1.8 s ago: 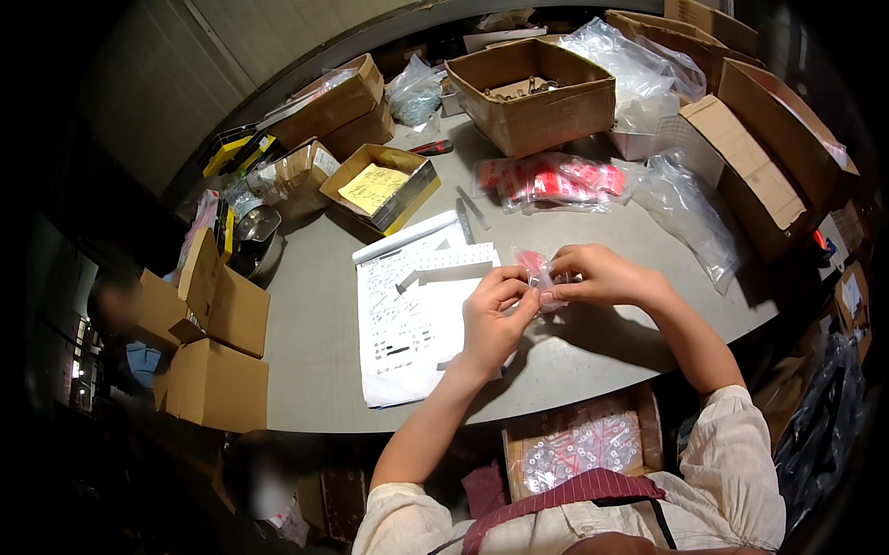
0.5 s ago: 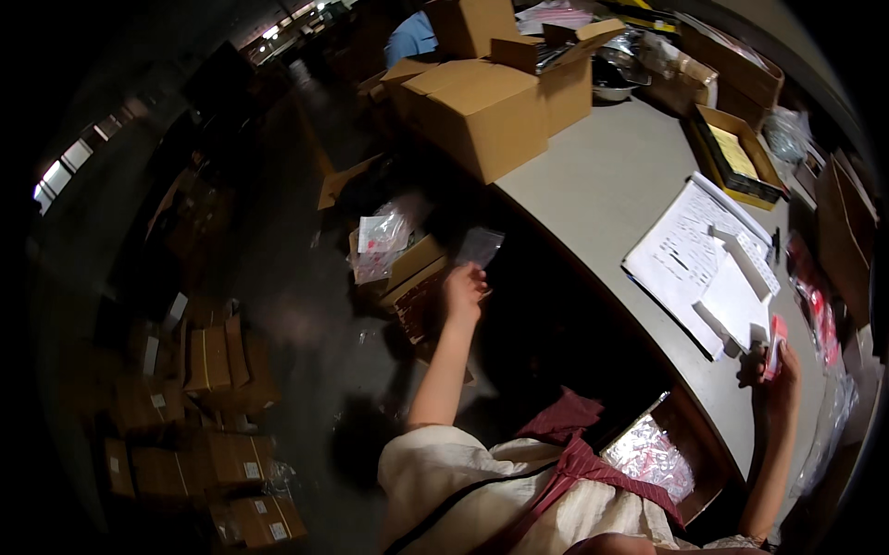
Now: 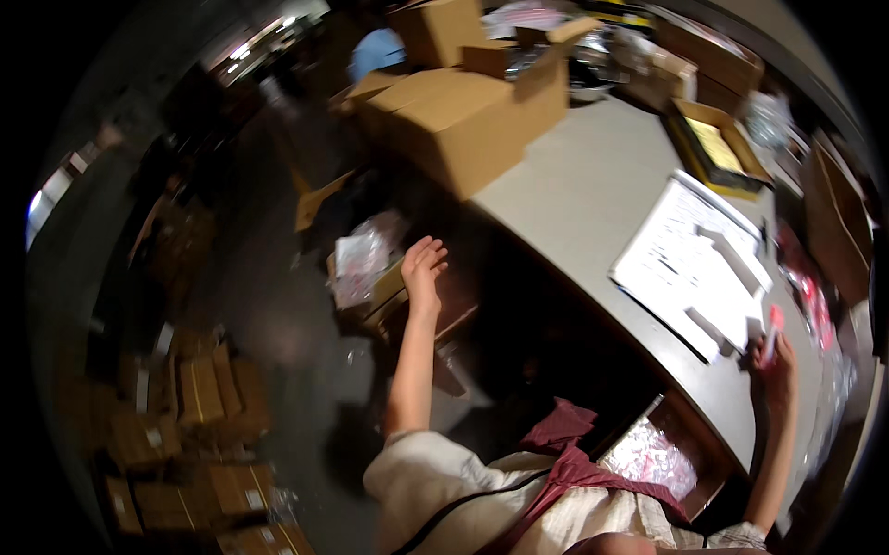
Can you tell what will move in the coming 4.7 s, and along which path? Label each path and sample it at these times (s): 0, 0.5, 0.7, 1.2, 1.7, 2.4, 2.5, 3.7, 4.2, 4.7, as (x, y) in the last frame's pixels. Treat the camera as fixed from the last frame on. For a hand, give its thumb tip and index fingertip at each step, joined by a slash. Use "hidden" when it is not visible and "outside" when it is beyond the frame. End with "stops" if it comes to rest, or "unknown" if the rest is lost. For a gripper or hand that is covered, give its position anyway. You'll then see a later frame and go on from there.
stack of small red-topped zip bags: (772, 337) (784, 329) (782, 320) (777, 338) (802, 340) (774, 334) (771, 334) (829, 339) (801, 334) hidden
left hand: (430, 248)/(433, 240) (785, 342)/(787, 332) (784, 335)/(784, 342) (776, 346)/(771, 347) (776, 312)/(776, 319) (777, 311)/(783, 334) (778, 310)/(782, 336) (817, 316)/(818, 314) (811, 294)/(793, 313) (810, 278)/(800, 287)
right hand: (779, 336)/(766, 332) (788, 338)/(778, 319) (786, 337)/(787, 314) (785, 348)/(788, 326) (804, 353)/(817, 341) (766, 353)/(786, 326) (766, 352)/(785, 326) (823, 338)/(836, 327) (795, 337)/(802, 324) (815, 286)/(803, 270)

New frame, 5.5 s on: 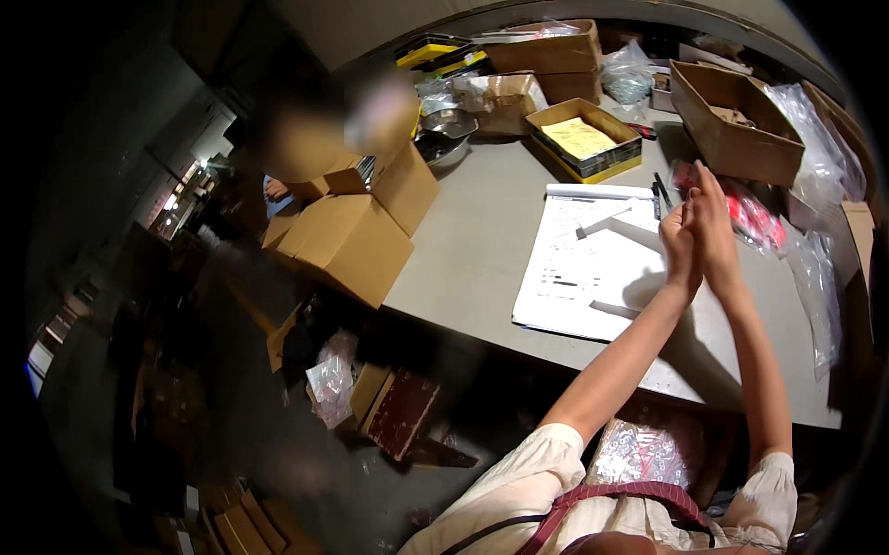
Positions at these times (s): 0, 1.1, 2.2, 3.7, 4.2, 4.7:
stack of small red-topped zip bags: hidden hidden (740, 268) (743, 271) (763, 255) (738, 313)
left hand: (690, 201)/(707, 212) (705, 211)/(712, 225) (720, 212)/(714, 237) (739, 235)/(752, 255) (749, 236)/(761, 234) (614, 202)/(621, 196)
right hand: (690, 205)/(699, 168) (689, 253)/(706, 202) (732, 271)/(731, 252) (735, 280)/(746, 249) (749, 252)/(749, 248) (752, 304)/(728, 298)

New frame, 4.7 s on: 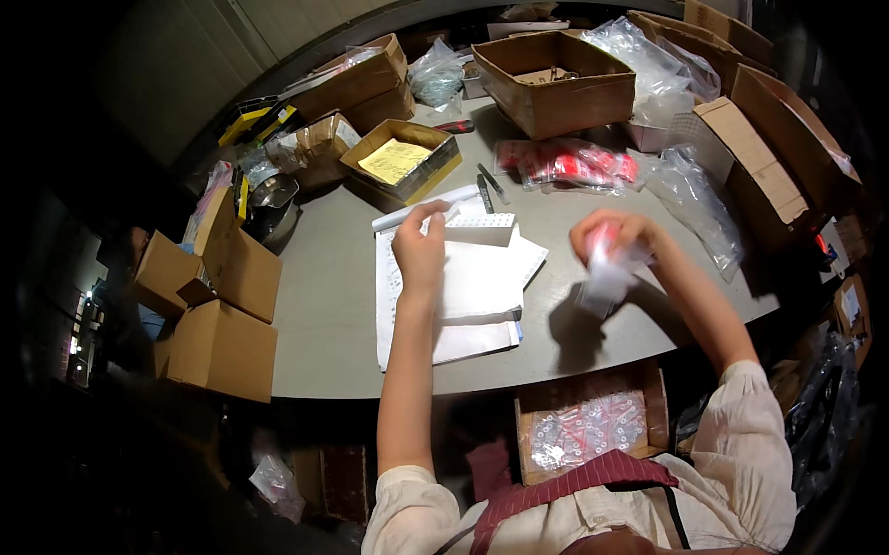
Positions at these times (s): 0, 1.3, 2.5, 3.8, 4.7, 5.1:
stack of small red-topped zip bags: (606, 268) (569, 259) (576, 254) stops
white sheet of round stickers: (481, 273) (474, 274) (568, 359) (590, 394) (581, 382) (578, 399)
white sheet of round stickers: (529, 259) (516, 254) (488, 332) (635, 333) (597, 306) (597, 306)
left hand: (437, 216)/(444, 206) (433, 217)/(424, 197) (469, 301)/(466, 274) (579, 373)/(601, 355) (593, 334)/(600, 327) (589, 352)/(598, 346)
right hand: (615, 255)/(588, 260) (590, 248)/(586, 234) (585, 303)/(576, 288) (623, 333)/(611, 323) (646, 262)/(644, 258) (625, 283)/(628, 275)

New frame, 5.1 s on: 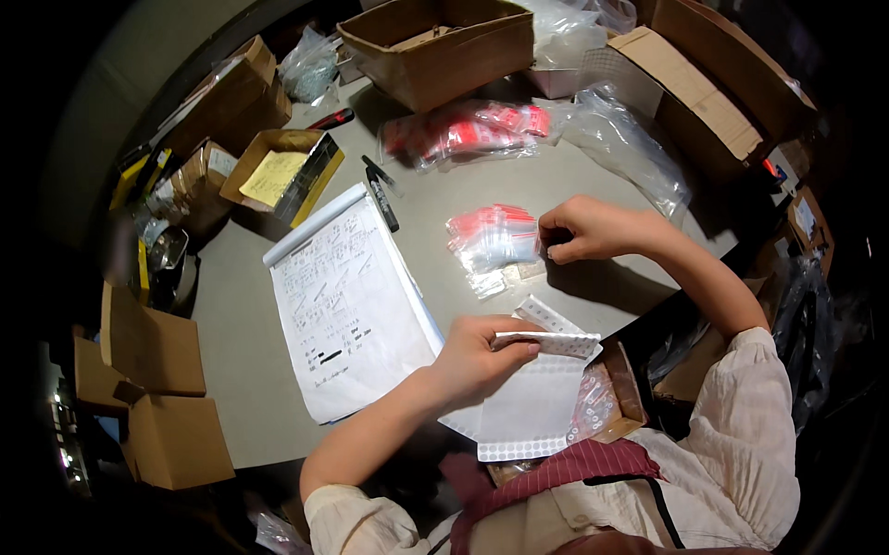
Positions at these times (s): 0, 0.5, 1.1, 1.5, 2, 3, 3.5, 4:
white sheet of round stickers: (533, 397) (531, 394) (535, 389) (535, 390) (535, 390) (538, 376) stops
small red-topped zip bag: (545, 250) (560, 219) hidden hidden hidden (596, 201) stops
small red-topped zip bag: hidden (534, 253) (562, 237) (557, 232) (576, 227) stops
left hand: (533, 348)/(542, 338) (534, 346)/(543, 336) (532, 343)/(543, 331) (532, 344)/(543, 332) (533, 343)/(544, 329) (527, 326)/(532, 324) (524, 323)/(526, 327) (516, 318)/(523, 311)
right hand: (558, 256)/(560, 245) (570, 218)/(578, 203) (574, 240)/(568, 226) (566, 235)/(562, 223) (557, 222)/(554, 199) (577, 299)/(572, 276) (577, 319)/(568, 296) (572, 316)/(556, 303)

